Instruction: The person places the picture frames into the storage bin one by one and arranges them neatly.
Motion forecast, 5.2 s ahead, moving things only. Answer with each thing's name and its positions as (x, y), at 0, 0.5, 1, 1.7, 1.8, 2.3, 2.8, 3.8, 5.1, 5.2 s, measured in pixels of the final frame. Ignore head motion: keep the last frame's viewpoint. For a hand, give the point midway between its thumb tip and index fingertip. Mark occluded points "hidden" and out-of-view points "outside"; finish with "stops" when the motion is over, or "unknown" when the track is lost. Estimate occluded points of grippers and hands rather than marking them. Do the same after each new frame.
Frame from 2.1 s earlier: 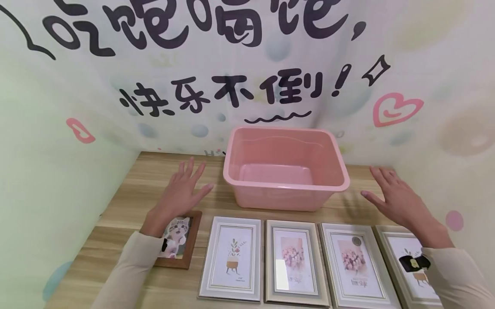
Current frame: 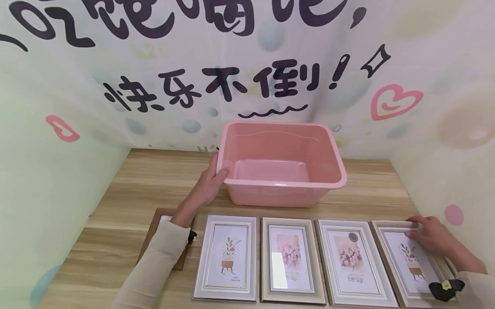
beige frame with potted plant picture: (411, 262) (413, 259) (425, 250) (418, 212) (416, 211) (406, 203) (402, 173) (380, 118) (322, 138) (321, 140)
right hand: (407, 227) (416, 224) (439, 214) (452, 195) (449, 196) (432, 183) (432, 154) (428, 94) (341, 118) (338, 121)

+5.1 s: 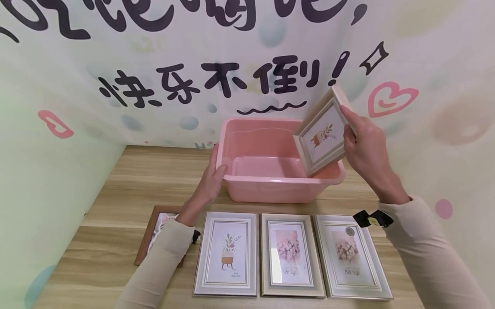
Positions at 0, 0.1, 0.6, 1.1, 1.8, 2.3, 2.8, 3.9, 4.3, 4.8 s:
beige frame with potted plant picture: (323, 135) (322, 137) (316, 144) (312, 152) (308, 155) (313, 155) (314, 157) stops
right hand: (341, 114) (338, 118) (328, 130) (320, 139) (314, 144) (322, 144) (323, 144) (349, 161) (347, 186) (345, 208)

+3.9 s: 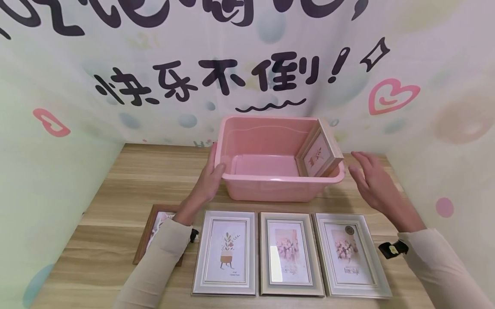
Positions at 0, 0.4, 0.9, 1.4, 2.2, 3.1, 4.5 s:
white frame with flower picture and round sticker: (349, 255) (349, 255) (349, 255) (349, 255) (353, 252) (363, 241) (372, 198)
right hand: (349, 160) (347, 185) (345, 207) (340, 222) (348, 216) (370, 213) (395, 172)

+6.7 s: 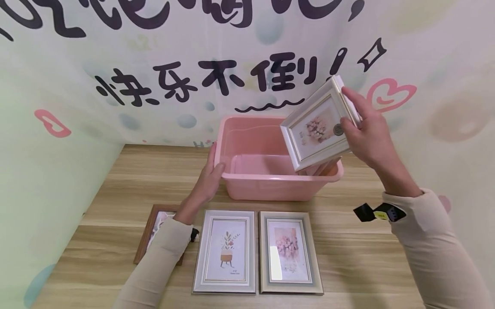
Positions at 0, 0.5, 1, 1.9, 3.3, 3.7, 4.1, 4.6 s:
white frame with flower picture and round sticker: (319, 130) (309, 139) (306, 145) (302, 150) (305, 153) (306, 152) stops
right hand: (341, 101) (323, 116) (316, 125) (305, 136) (311, 140) (311, 137) (321, 140) (319, 166)

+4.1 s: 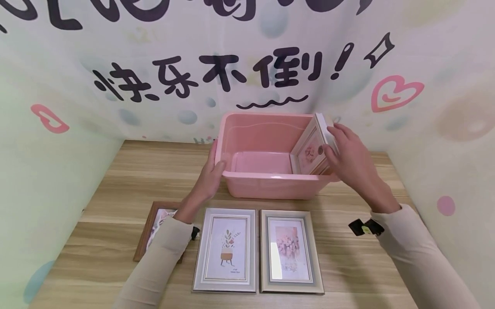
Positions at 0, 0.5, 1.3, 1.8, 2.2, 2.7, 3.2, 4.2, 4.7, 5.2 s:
gold frame with flower picture: (290, 251) (290, 251) (290, 251) (290, 251) (290, 251) (290, 250) (292, 249) (299, 253) (301, 246) (310, 221)
right hand: (325, 139) (323, 166) (298, 203) (291, 210) (290, 213) (289, 216) (293, 214) (297, 213) (301, 207) (318, 186)

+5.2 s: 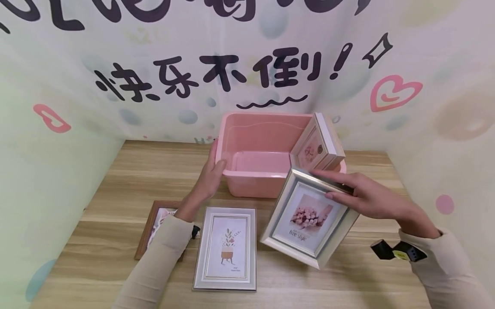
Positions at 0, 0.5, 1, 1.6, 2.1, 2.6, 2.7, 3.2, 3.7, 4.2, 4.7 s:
gold frame with flower picture: (309, 218) (312, 184) (313, 142) (311, 115) (307, 118) (299, 133) (297, 137) (296, 146) (295, 147) (294, 149) (297, 151)
right hand: (317, 185) (330, 154) (339, 112) (338, 84) (329, 89) (317, 106) (314, 111) (306, 124) unknown

